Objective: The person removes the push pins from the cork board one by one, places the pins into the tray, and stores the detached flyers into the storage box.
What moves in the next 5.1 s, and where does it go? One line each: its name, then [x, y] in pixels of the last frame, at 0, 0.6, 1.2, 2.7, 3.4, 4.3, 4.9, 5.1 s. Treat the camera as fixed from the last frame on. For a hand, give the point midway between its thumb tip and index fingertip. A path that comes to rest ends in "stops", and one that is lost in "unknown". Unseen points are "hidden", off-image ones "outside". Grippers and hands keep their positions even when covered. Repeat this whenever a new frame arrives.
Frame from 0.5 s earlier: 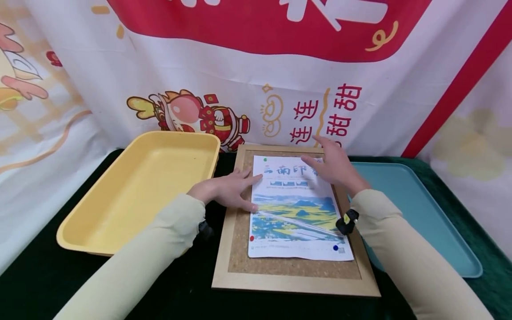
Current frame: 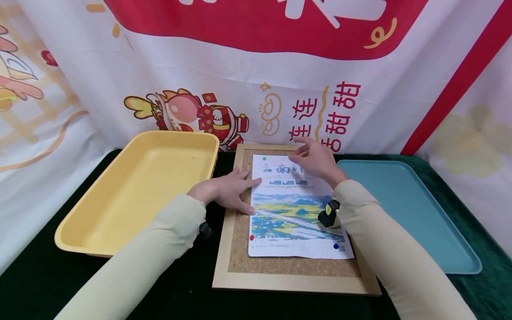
right hand: [287, 148] [271, 159] [265, 158] [261, 159] [260, 160] [263, 161] [267, 162] [269, 162]

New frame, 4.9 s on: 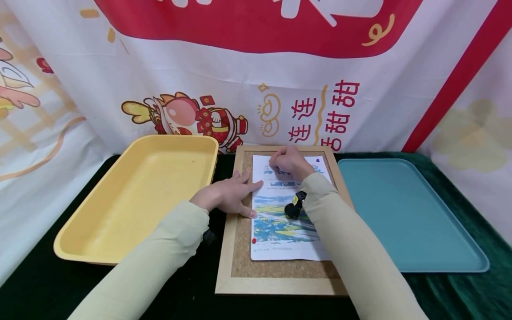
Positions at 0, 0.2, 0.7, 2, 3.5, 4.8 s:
right hand: [267, 163] [269, 163] [270, 165] [292, 156] [320, 150] [362, 148]

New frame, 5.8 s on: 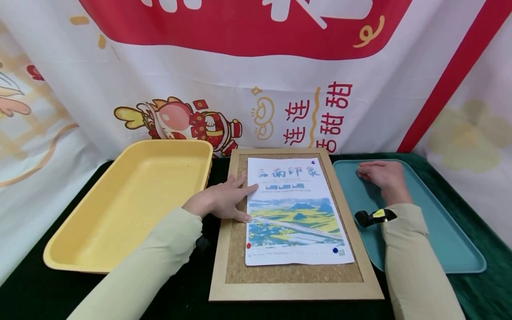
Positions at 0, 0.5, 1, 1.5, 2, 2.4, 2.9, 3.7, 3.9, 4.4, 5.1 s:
right hand: [356, 164] [357, 167] [357, 165] [355, 169] [357, 162] [352, 153] [337, 144] [317, 154] [315, 157] [311, 162] [309, 162]

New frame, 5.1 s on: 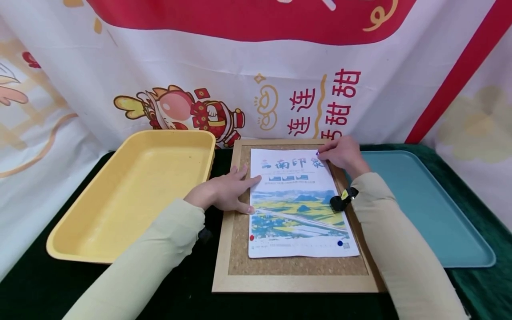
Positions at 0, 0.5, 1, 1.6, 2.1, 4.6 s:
right hand: [314, 154] [314, 152] [314, 153] [315, 155] [317, 157] [367, 160]

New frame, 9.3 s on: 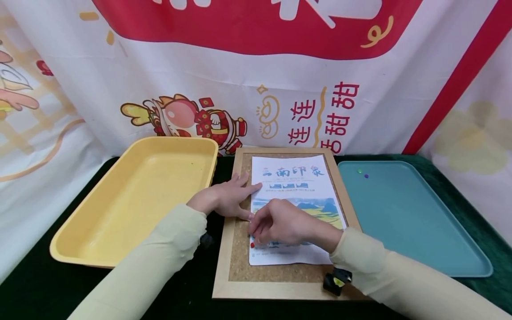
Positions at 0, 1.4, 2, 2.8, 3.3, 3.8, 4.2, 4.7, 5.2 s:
red push pin: [252, 245] [252, 245] [252, 245] [253, 239] [270, 203] [293, 181] [310, 169] [329, 160] [343, 155]
right hand: [250, 239] [249, 247] [249, 245] [251, 237] [268, 205] [290, 183] [305, 171] [323, 157] [339, 152]

